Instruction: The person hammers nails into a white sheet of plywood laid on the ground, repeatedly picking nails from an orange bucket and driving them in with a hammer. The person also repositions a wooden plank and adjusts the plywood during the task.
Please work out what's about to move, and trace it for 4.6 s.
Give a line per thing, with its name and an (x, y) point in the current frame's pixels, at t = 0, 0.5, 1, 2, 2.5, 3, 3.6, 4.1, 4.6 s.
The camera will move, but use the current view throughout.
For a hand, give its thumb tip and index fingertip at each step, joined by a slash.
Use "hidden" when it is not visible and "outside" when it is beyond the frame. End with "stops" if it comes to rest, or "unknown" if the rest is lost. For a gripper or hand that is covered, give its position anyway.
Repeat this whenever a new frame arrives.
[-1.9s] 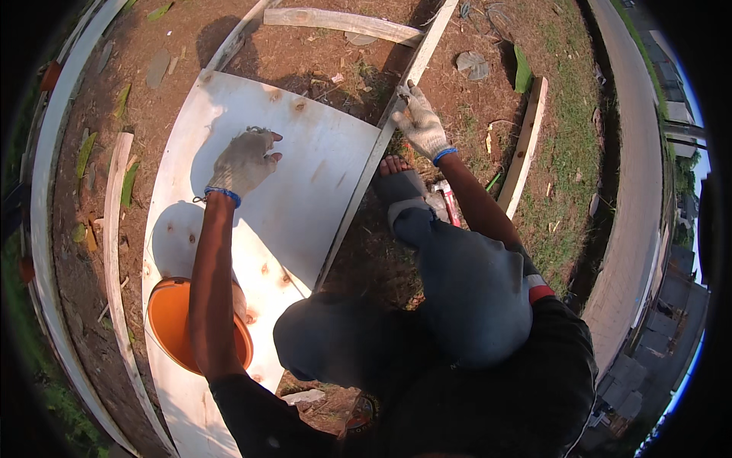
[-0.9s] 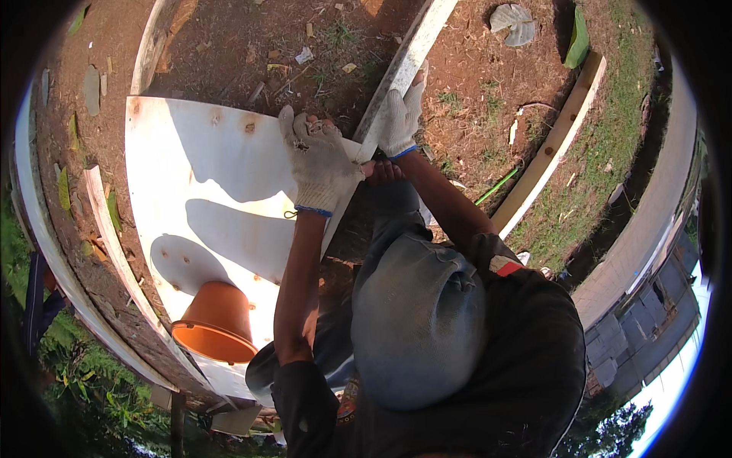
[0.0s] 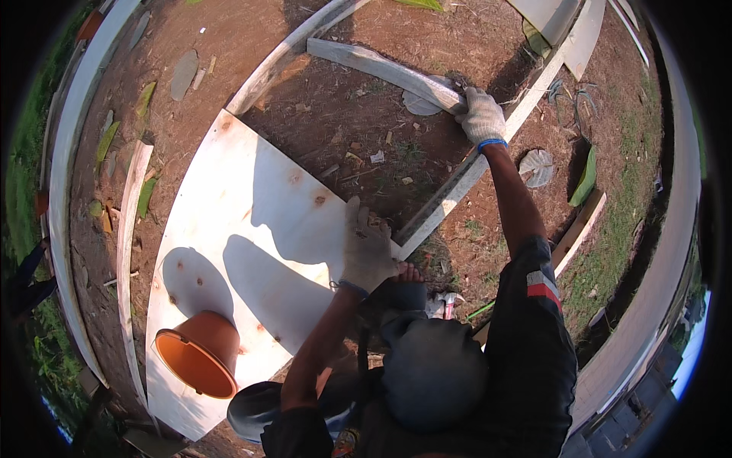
short wooden plank: (387, 70) (380, 68) (388, 64) hidden hidden (287, 270) stops
white plywood sheet: (246, 263) (242, 267) (242, 263) (253, 271) (255, 275) (261, 315) (263, 338) (270, 331) (271, 329)
long wooden beam: (463, 183) (463, 183) (463, 183) (463, 183) (439, 208) (441, 203) (450, 179) (456, 163) (451, 167)
left hand: (386, 257)/(377, 216) (385, 255)/(373, 221) (410, 257)/(381, 225) (391, 263)/(370, 228) (382, 275)/(365, 225) (350, 276)/(338, 254) (351, 280)/(344, 253) (370, 272)/(371, 250) (360, 268)/(361, 248)
right hand: (457, 107)/(466, 96) (462, 111)/(466, 89) (471, 94)/(474, 72) (466, 83)/(470, 59) (429, 170)/(479, 155) (415, 188)/(441, 182) (420, 165)/(440, 163) (427, 161)/(442, 164) (418, 171)/(440, 168)

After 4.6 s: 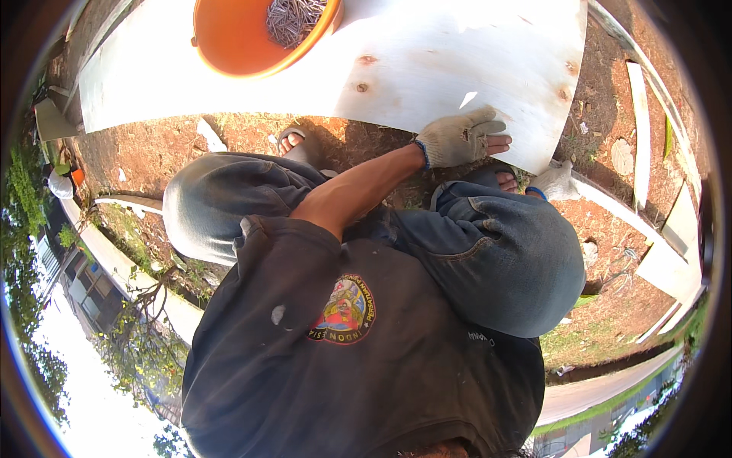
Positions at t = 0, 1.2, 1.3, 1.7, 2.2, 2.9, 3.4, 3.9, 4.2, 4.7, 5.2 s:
red-handled claw hammer: (461, 239) (461, 239) (461, 239) (461, 239) (463, 235) (460, 246) (465, 242) (481, 236) (533, 232) (563, 233) (549, 230)
white plywood sheet: (320, 74) (379, 23) stops
long wooden beam: (592, 194) (582, 189) (588, 198) (576, 189) stops
steel nail: hidden hidden hidden hidden hidden (504, 145) (543, 167) (550, 177) stops
left hand: (480, 139)/(501, 133) (341, 7)/outside outside (305, 19)/(310, 9) outside (507, 105)/(501, 89) (545, 151)/(543, 142) (550, 162)/(550, 155) (547, 163)/(547, 151) (545, 162)/(544, 153) (508, 160)/(541, 133)
right hand: (569, 161)/(572, 178) (536, 150)/(540, 159) (530, 168)/(542, 175) (480, 247)/(487, 262) (456, 233)/(461, 243) (460, 235)/(457, 233) (457, 234)/(460, 229) (468, 227)/(479, 220) (513, 226)/(528, 225) (540, 223)/(556, 224) (526, 219)/(527, 223)

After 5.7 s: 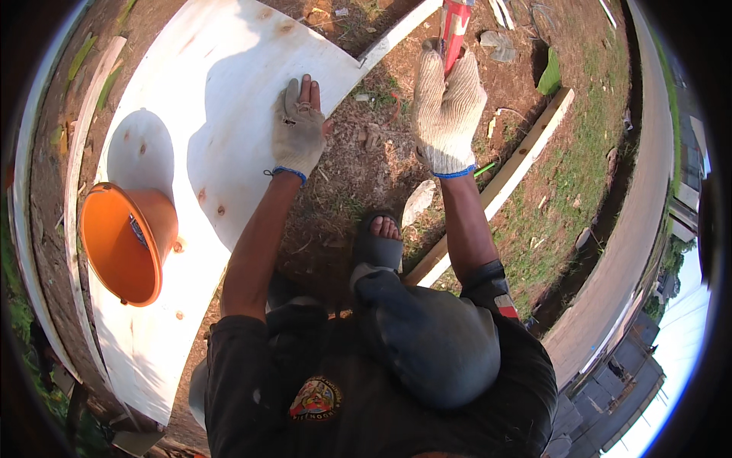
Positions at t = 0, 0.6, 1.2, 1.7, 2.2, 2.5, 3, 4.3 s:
red-handled claw hammer: (453, 40) (400, 78) (438, 50) (471, 47) (473, 94) (448, 78) (409, 61) (405, 161)
left hand: (317, 116)/(305, 83) (311, 111)/(310, 80) (312, 105)/(307, 78) (304, 105)/(309, 81) (311, 102)/(321, 81) (314, 101)/(322, 78) (326, 118)/(319, 85) (143, 235)/(140, 228)
right hand: (413, 64)/(427, 70) (397, 93)/(411, 98) (425, 71)/(433, 79) (437, 78)/(435, 79) (413, 90)/(422, 91) (401, 91)/(415, 100) (394, 86)/(404, 86) (388, 153)/(394, 157)

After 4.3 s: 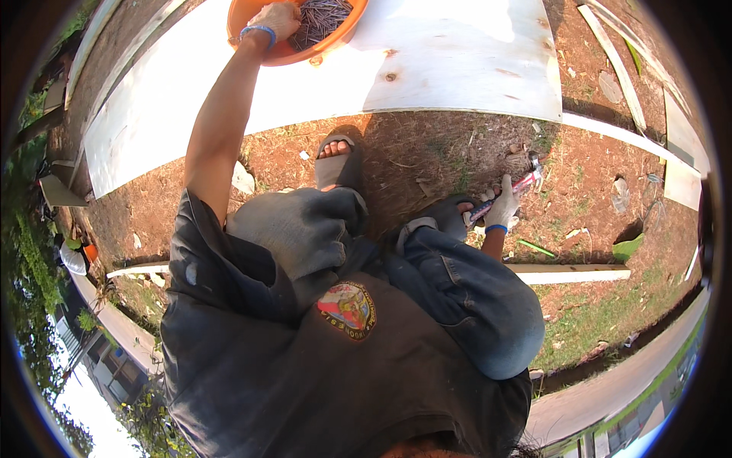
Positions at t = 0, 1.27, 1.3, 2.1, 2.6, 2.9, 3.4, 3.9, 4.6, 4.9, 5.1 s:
red-handled claw hammer: (511, 192) (341, 123) (338, 124) (300, 125) (294, 121) (296, 116) (321, 125) (303, 127) (311, 130) (299, 113) (319, 121)
left hand: (296, 25)/(296, 20) (288, 123)/(285, 123) (290, 123)/(287, 122) (285, 122)/(283, 120) (284, 163)/(278, 154) (287, 252)/(271, 243) (294, 252)/(276, 240) stops
right hand: (507, 175)/(505, 182) (347, 138)/(365, 129) (340, 139)/(359, 132) (304, 140)/(316, 128) (292, 141)/(305, 128) (299, 137)/(309, 126) (309, 142)/(317, 131) (307, 140)/(314, 131) (300, 148)/(307, 131) (292, 134)/(308, 125) (322, 136)/(335, 127)

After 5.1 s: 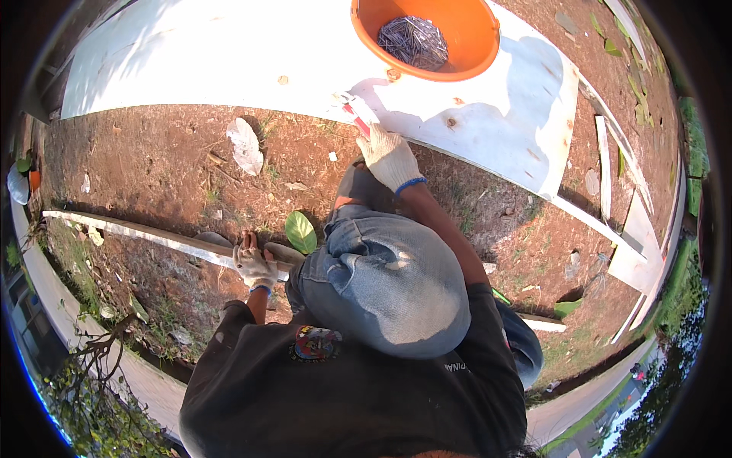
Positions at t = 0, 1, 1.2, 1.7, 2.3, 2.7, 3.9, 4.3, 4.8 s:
red-handled claw hammer: (360, 125) (394, 134) (402, 144) (398, 140) (476, 215) (459, 241) (533, 206) stops
steel nail: hidden hidden hidden hidden (534, 167) (540, 180) stops
left hand: (265, 252)/(249, 232) (274, 154)/(262, 146) (385, 30)/(390, 22) (392, 32)/(391, 25) (515, 158)/(521, 148) (534, 180)/(535, 171) (523, 183)/(518, 176) (521, 185)/(518, 175) (478, 175)/(502, 141)
right hand: (359, 141)/(372, 137) (388, 147)/(395, 144) (395, 154)/(401, 147) (390, 150)/(395, 146) (472, 205)/(464, 207) (457, 230)/(448, 233) (521, 206)/(518, 218) stops

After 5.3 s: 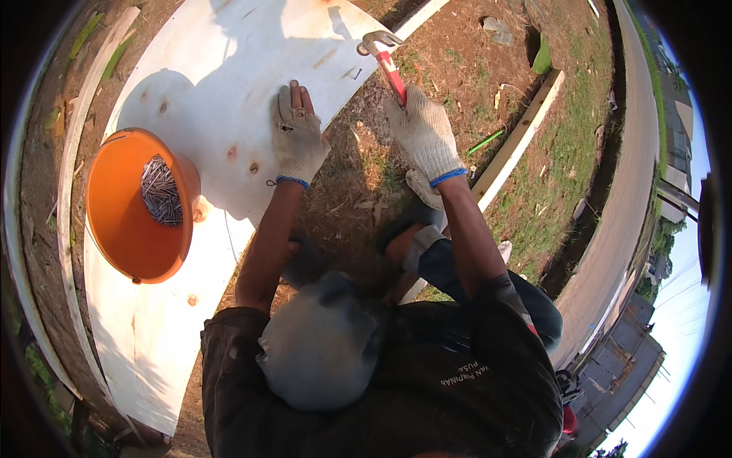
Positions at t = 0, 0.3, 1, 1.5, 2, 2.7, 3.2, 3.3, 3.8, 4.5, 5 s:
red-handled claw hammer: (393, 78) (391, 92) (398, 92) (430, 91) (413, 89) (400, 139) (387, 173) stops
left hand: (324, 130)/(297, 91) (330, 128)/(303, 90) (333, 127)/(309, 89) (329, 126)/(307, 87) (320, 128)/(305, 87) (175, 136)/(178, 128) (172, 206)/(170, 198) (168, 204)/(167, 196) (157, 219)/(156, 210) (299, 142)/(291, 141) (301, 134)/(295, 129)
right hand: (388, 94)/(405, 98) (388, 113)/(399, 115) (393, 109)/(407, 115) (392, 104)/(403, 105) (393, 103)/(401, 107) (381, 142)/(382, 151) (372, 168)/(373, 177) (371, 168)/(373, 177) (370, 166)/(374, 174) (370, 169)/(371, 174) (370, 170)/(377, 177)

